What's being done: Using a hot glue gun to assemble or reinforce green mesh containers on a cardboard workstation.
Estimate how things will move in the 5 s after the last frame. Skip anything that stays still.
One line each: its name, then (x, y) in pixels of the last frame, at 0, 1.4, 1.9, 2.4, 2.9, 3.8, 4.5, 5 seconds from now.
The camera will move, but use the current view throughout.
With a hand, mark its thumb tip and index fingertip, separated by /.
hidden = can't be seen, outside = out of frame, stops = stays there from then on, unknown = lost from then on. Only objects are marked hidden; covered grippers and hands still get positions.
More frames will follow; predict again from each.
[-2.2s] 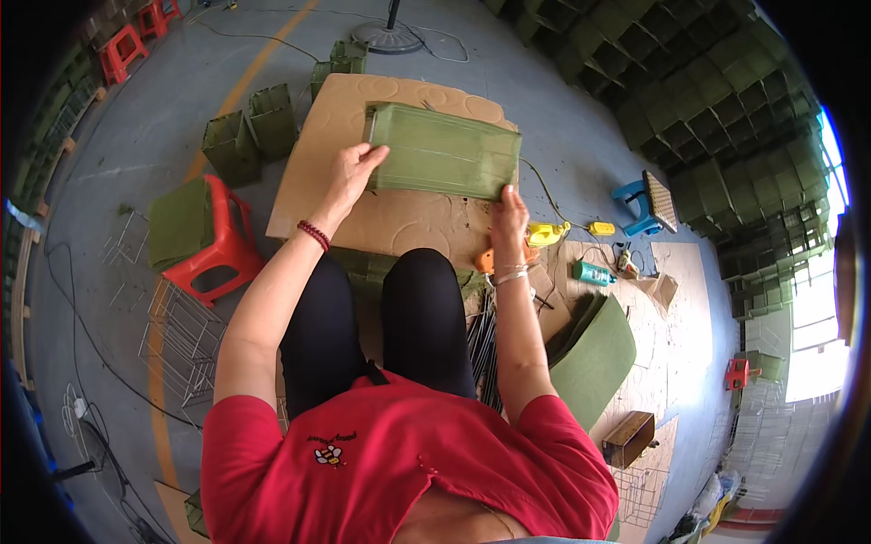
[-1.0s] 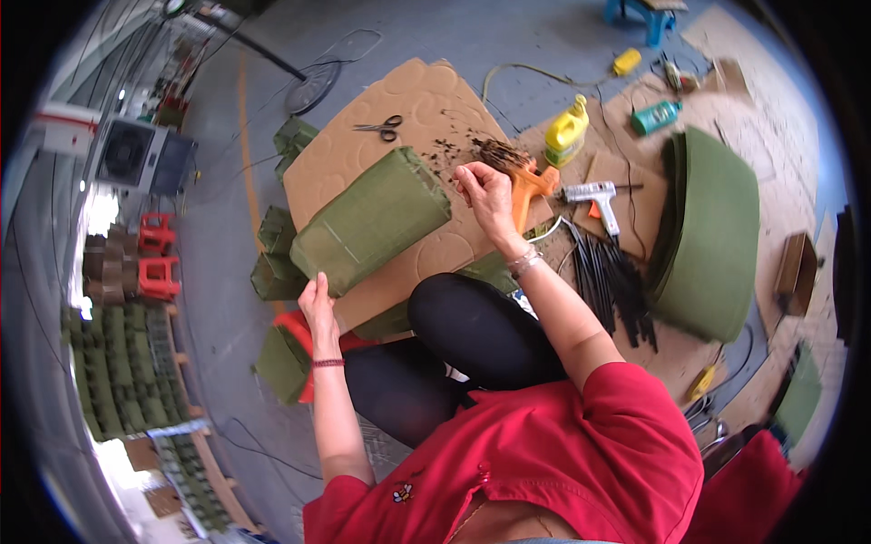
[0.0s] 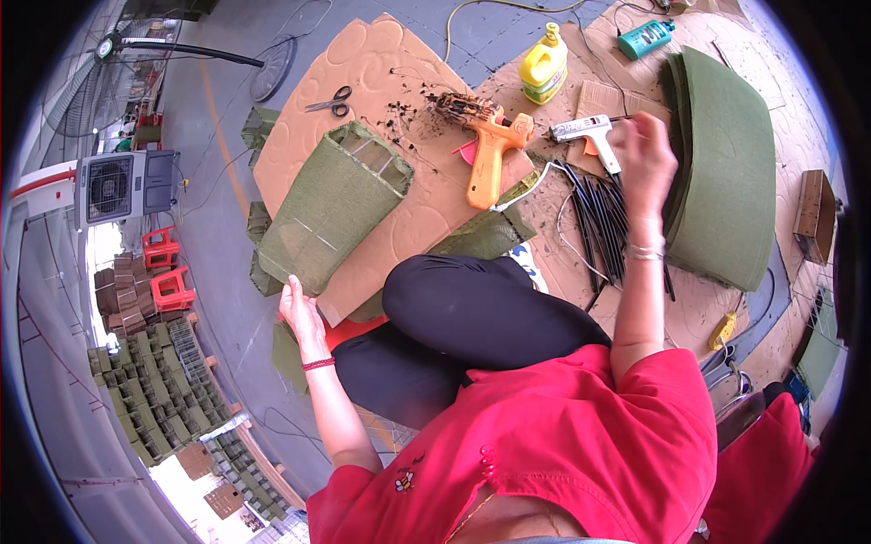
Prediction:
green mesh container with wire frame: (335, 208) (288, 235) (310, 211) (318, 231) (296, 239) (265, 268) stops
left hand: (290, 277)/(300, 273) (249, 261)/(246, 262) (299, 241)/(290, 241) (257, 299)/(239, 293) (256, 246)/(271, 243) (282, 317)/(264, 284) (341, 323)/(305, 294) (333, 318)/(300, 302)
right hand: (627, 120)/(629, 118) (397, 138)/(387, 149) (353, 135)/(349, 147) (280, 181)/(290, 145) (274, 179)/(311, 164) (324, 283)/(311, 275) (358, 277)/(344, 281) (476, 254)/(478, 256)

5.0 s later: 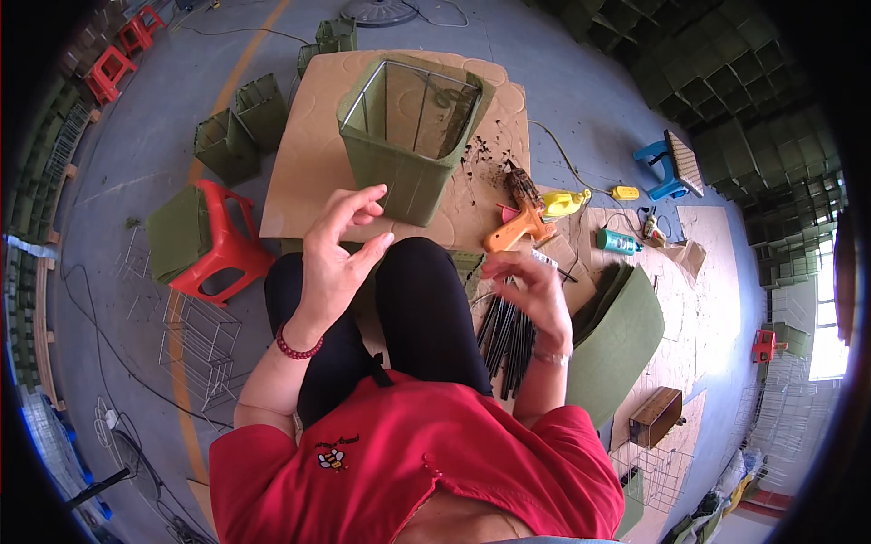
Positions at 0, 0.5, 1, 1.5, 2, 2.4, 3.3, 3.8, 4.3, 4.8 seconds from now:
orange hot glue gun: (524, 212) (524, 212) (524, 212) (524, 212) (524, 212) (524, 212) (546, 210) (588, 198) (557, 163) (540, 129)
left hand: (388, 226)/(385, 187) (441, 170)/(451, 139) (451, 164)/(459, 141) (454, 158)/(457, 136) (457, 157)/(457, 136) (430, 159)/(428, 131) (405, 163)/(408, 147) (390, 152)/(382, 134) (350, 133)/(351, 126) (337, 156)/(343, 144)
right hand: (499, 274)/(499, 276) (534, 193)/(532, 182) (478, 88)/(486, 85) (466, 85)/(470, 80) (445, 76)/(447, 71) (529, 134)/(536, 143) (540, 226)/(538, 223) (585, 216)/(576, 197) (577, 220)/(543, 186) (596, 182)/(546, 166)

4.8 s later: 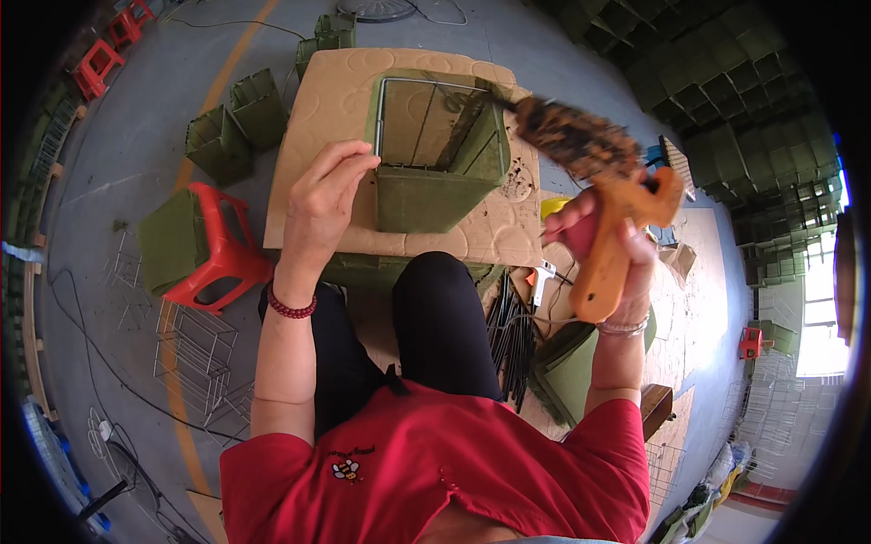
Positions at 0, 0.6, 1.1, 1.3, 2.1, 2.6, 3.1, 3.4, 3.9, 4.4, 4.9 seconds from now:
green mesh container with wire frame: (435, 150) (430, 149) (433, 152) (430, 152) (433, 160) (434, 163) (435, 165) (436, 166) (437, 166) (439, 174) (433, 174)
orange hot glue gun: (602, 177) (502, 168) (505, 159) (500, 156) (502, 146) (505, 158) (516, 163) (513, 161) (510, 163) (519, 202) (525, 219)
left hand: (365, 170)/(373, 159) (358, 179)/(364, 171) (358, 188)/(364, 180) (357, 189)/(363, 184) (358, 200)/(365, 197) (357, 204)/(365, 201) unknown
right hand: (636, 223)/(585, 198) (507, 212)/(482, 203) (497, 199)/(479, 198) (494, 198)/(476, 193) (501, 180)/(483, 178) (500, 186)/(486, 189) (501, 191)/(486, 196) (500, 189)/(484, 191) (500, 189)/(487, 194) (499, 217)/(484, 215) (506, 245)/(487, 239)

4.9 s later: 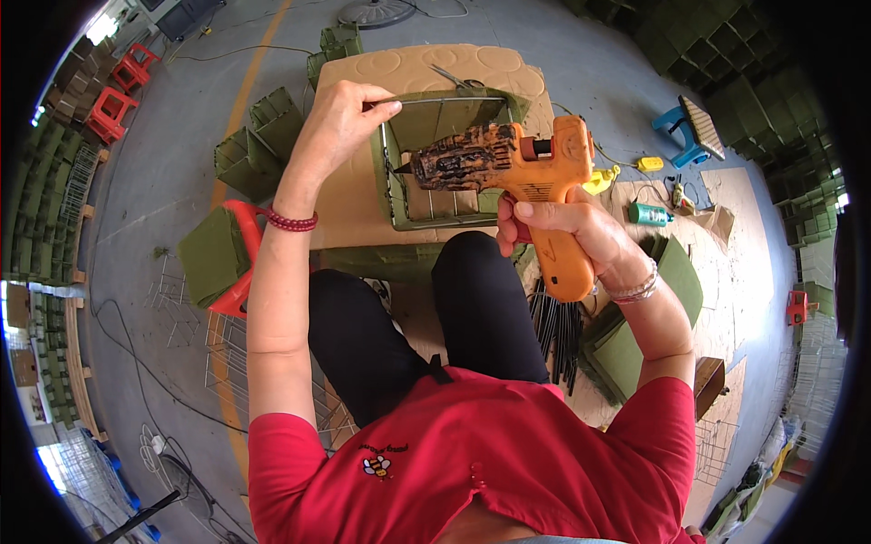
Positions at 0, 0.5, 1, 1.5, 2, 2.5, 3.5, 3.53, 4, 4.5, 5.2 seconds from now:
green mesh container with wire frame: (446, 156) (450, 177) (444, 184) (442, 189) (452, 208) (453, 214) (456, 215) (456, 215) (456, 212) stops
orange hot glue gun: (517, 170) (519, 206) (511, 227) (518, 255) (537, 283) (531, 286) (557, 292) (559, 292) (564, 293) (568, 293) (582, 292)
left hand: (396, 108)/(388, 100) (398, 121)/(380, 119) (386, 133)/(372, 132) (378, 138)/(364, 138) (385, 157)/(375, 154) (389, 162)/(379, 157) (394, 156)/(377, 152) stops
right hand: (517, 208)/(502, 206) (523, 250)/(509, 246) (516, 281)/(501, 267) (530, 309)/(515, 292) (540, 337)/(529, 318) (532, 340)/(520, 317) (558, 353)/(544, 325) (561, 352)/(547, 323) (565, 357)/(550, 327) (570, 348)/(558, 322) (584, 346)/(573, 322)

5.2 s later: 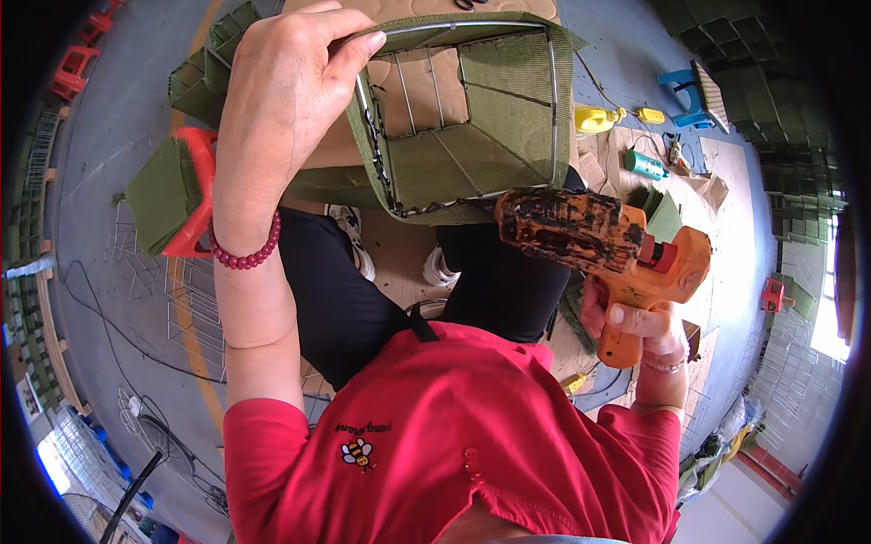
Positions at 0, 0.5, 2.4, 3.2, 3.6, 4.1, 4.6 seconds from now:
orange hot glue gun: (608, 248) (608, 245) (631, 231) (639, 239) (644, 246) (652, 248) (660, 244)
left hand: (379, 35)/(358, 28) (378, 32)/(357, 27) (393, 36)/(379, 35) (388, 37)/(377, 37) (396, 31)/(377, 27) (399, 31)/(377, 25) (392, 30)/(369, 29)
right hand: (607, 315)/(592, 281) (610, 309)/(584, 267) (633, 295)/(617, 246) (640, 300)/(624, 238) (641, 303)/(628, 270) (647, 305)/(638, 265) (648, 294)/(642, 247)

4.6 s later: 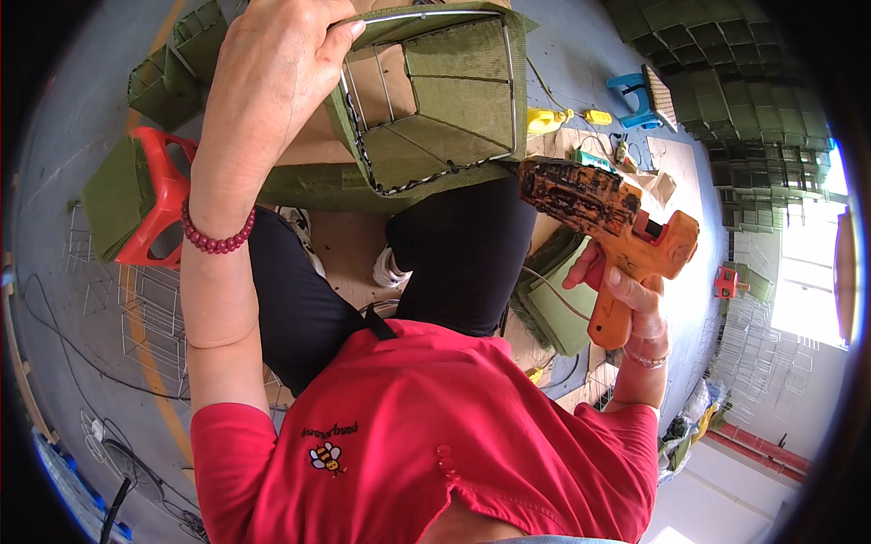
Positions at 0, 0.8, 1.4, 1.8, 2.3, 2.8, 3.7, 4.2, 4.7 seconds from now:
orange hot glue gun: (611, 223) (614, 226) (614, 223) (620, 219) (621, 211) (619, 215) (625, 197) (627, 189) (629, 181)
left hand: (360, 23)/(338, 22) (368, 18)/(338, 22) (367, 17)/(341, 20) (373, 17)/(344, 23) (380, 20)/(356, 22) stops
right hand: (603, 269)/(594, 228) (600, 278)/(596, 237) (603, 273)/(597, 232) (598, 270)/(603, 227) (594, 261)/(602, 222) (595, 268)/(602, 227) (599, 246)/(604, 210) (603, 236)/(608, 204) (608, 229)/(607, 191)

